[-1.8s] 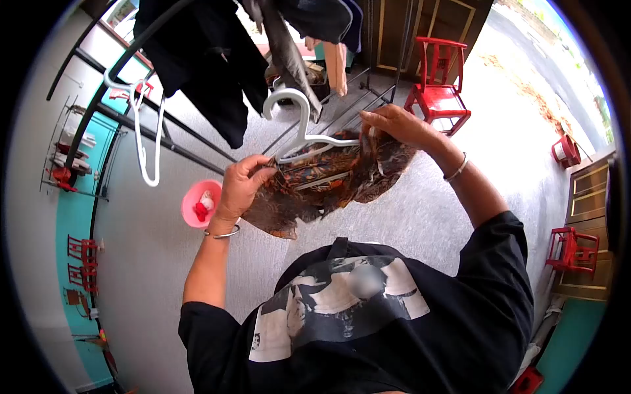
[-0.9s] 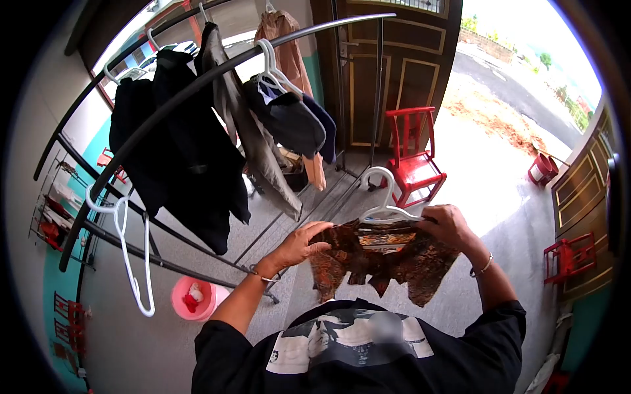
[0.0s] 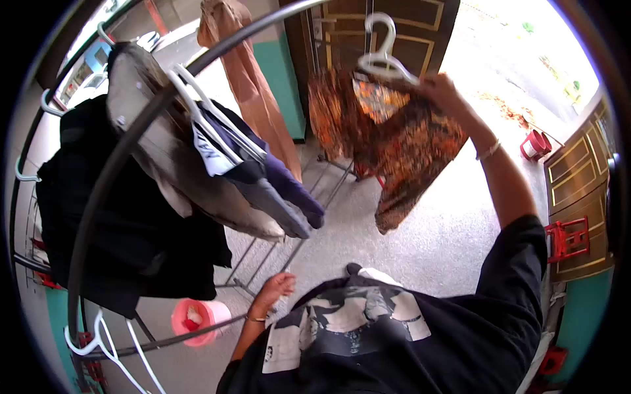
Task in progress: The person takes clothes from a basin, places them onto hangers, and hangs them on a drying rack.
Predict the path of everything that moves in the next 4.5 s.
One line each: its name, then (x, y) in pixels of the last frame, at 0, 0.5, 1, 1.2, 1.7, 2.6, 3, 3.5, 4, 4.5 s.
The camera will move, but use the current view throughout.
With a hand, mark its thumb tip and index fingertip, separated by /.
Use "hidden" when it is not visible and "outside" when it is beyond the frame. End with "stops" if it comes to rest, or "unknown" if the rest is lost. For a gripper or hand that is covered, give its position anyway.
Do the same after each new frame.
orange-brown patterned blouse: (389, 133) (370, 72) (367, 70) (365, 72) (350, 76) (363, 91) (351, 90) (348, 89) (347, 85) (347, 83)
white plastic hanger: (383, 59) (346, 13) (348, 19) (347, 18) (341, 20) stops
left hand: (291, 278)/(294, 276) (308, 285)/(312, 283) (314, 288)/(316, 288) (320, 285)/(322, 286) (351, 216)/(350, 213) (340, 112)/(348, 104) (304, 128)/(305, 122) (315, 132)/(320, 127) (309, 137)/(309, 134) (314, 136)/(311, 135)
right hand: (415, 84)/(422, 84) (371, 23)/(378, 20) (373, 37)/(380, 35) (374, 34)/(382, 36) (368, 37)/(368, 38) (374, 77)/(367, 81) (367, 83)/(359, 86) (368, 89)/(359, 92) (369, 84)/(360, 87) (370, 81)/(361, 84)

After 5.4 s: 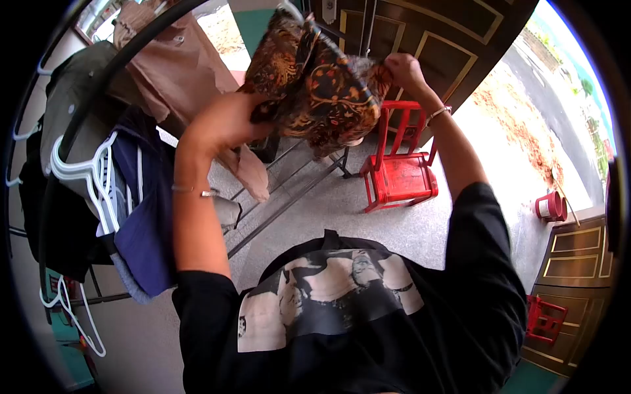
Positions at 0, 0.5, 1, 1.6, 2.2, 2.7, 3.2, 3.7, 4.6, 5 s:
orange-brown patterned blouse: (314, 94) (295, 110) (266, 109) (281, 115) (287, 122) (273, 111) (282, 128) (312, 116) (308, 104) (311, 115)
left hand: (270, 125)/(266, 114) (195, 102)/(206, 96) (215, 135)/(236, 124) (276, 193)/(265, 171) (287, 201)/(288, 199) (283, 189)/(281, 185) (314, 189)/(312, 182) (267, 229)/(283, 228) (262, 256)/(265, 255) (289, 256)/(289, 255)
right hand: (386, 65)/(385, 65) (388, 60)/(379, 63) (326, 114)/(321, 113) (291, 178)/(286, 173) (293, 173)/(287, 170) (294, 196)/(288, 193) (297, 202)/(290, 199) (283, 212)/(276, 210) (401, 89)/(400, 88) (357, 107)/(352, 98)

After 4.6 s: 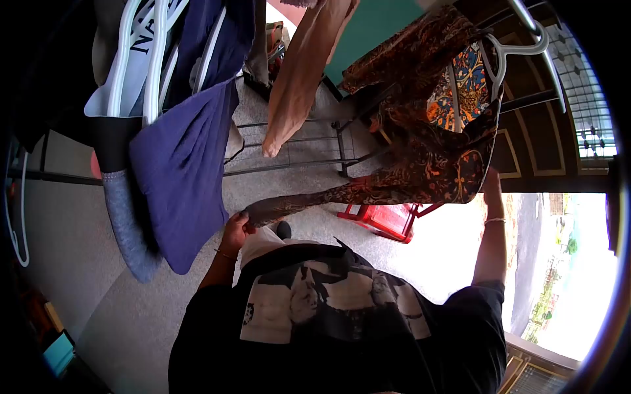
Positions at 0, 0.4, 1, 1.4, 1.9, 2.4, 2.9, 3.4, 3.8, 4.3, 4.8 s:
orange-brown patterned blouse: (429, 128) (411, 135) (407, 130) (409, 127) (352, 144) stops
left hand: (246, 213)/(250, 214) (271, 227)/(271, 225) (360, 203)/(361, 168) (350, 208)/(356, 188) (265, 252)/(264, 248) (179, 307)/(175, 302) (126, 295)/(123, 287) (150, 310)/(154, 310) (131, 301)/(134, 300) (122, 294)/(127, 295) (106, 279)/(111, 278)
right hand: (476, 169)/(475, 166) (445, 156)/(443, 144) (512, 103)/(495, 82) (492, 110)/(505, 81) (289, 245)/(277, 229) (166, 291)/(162, 282) (119, 265)/(120, 262) (100, 219)/(99, 211) (98, 174)/(98, 171) (118, 152)/(120, 137) (117, 144)/(124, 139)

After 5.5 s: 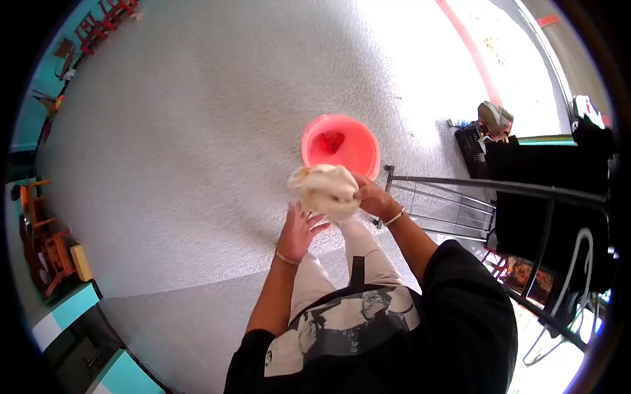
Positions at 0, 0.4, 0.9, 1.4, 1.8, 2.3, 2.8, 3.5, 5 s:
cream-white towel: (326, 189) (318, 263) (388, 315) (445, 353) (437, 379) (433, 372) (429, 363) (433, 347) (435, 392)
left hand: (294, 206)/(311, 197) (308, 266)/(302, 240) (364, 326)/(362, 303) (436, 370)/(441, 355) (463, 381)/(468, 372) (443, 388)/(450, 379) (446, 388)/(444, 381) (438, 390)/(438, 384) (422, 381)/(425, 382)
right hand: (357, 196)/(331, 178) (333, 289)/(329, 264) (427, 350)/(411, 330) (484, 356)/(477, 336) (446, 391)/(450, 371) (471, 374)/(461, 373) (400, 382)/(413, 358) (398, 359)/(419, 331) outside

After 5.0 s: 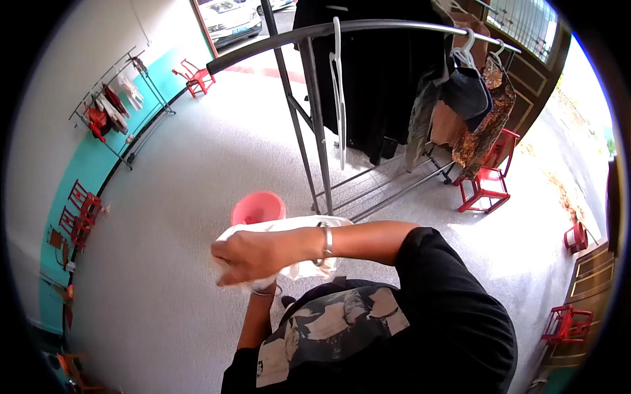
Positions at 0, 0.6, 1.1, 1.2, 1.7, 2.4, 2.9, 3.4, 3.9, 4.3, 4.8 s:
white plastic hanger: (338, 89) (347, 71) (377, 162) (350, 195) (281, 243) (348, 199) (333, 203) (352, 199) (348, 189) (368, 177) (381, 177)
cream-white towel: (291, 241) (261, 224) (295, 229) (306, 229) (280, 206) (325, 246) (328, 232) (340, 247) (335, 229) (358, 221) (360, 215)
left hand: (287, 249)/(249, 229) (287, 228)/(262, 203) (330, 224)/(307, 203) (337, 223)/(314, 203) (365, 250)/(336, 225) (330, 198)/(314, 188) (317, 217)/(317, 209) (316, 213)/(316, 216) (291, 187)/(286, 184) (386, 247)/(377, 232) (403, 249)/(401, 244)
right hand: (225, 273)/(224, 261) (345, 96)/(347, 89) (406, 246)/(407, 211) (403, 272)/(407, 232) (376, 305)/(357, 279) (401, 233)/(372, 218) (380, 227)/(358, 216) (398, 228)/(382, 217) (396, 223)/(378, 213) (405, 202)/(387, 194) (415, 202)/(401, 192)

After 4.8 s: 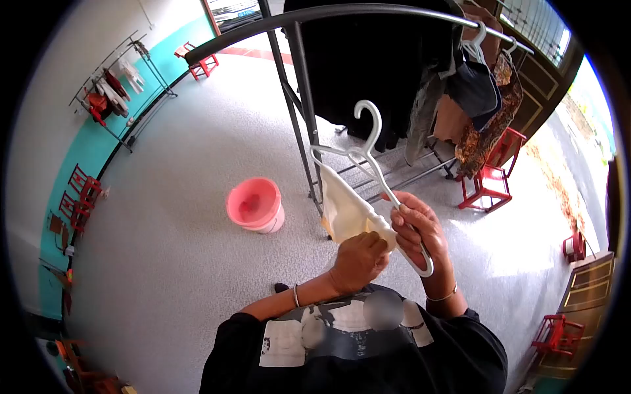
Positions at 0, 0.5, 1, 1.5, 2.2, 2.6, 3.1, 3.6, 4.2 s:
white plastic hanger: (370, 177) (368, 137) (346, 59) (333, 54) stops
cream-white towel: (350, 212) (373, 202) (340, 138) (347, 129) stops
small red cloth: (249, 204) (249, 204) (249, 204) (249, 204) (249, 204) (249, 204) (249, 204) (253, 203) (232, 196)
left hand: (389, 256)/(387, 251) (397, 271)/(398, 258) (336, 275)/(336, 269) (250, 262)/(252, 253) (103, 172)/(100, 161) (141, 163)/(142, 155) (221, 268)/(224, 268) (227, 273)/(232, 273) (209, 216)/(228, 219)
right hand: (405, 209)/(390, 197) (413, 178)/(396, 166) (380, 75)/(363, 71) (432, 135)/(433, 125) (318, 255)/(317, 259) (290, 229)/(292, 231) (265, 219)/(267, 220) (249, 214)/(249, 214) (232, 191)/(235, 192)

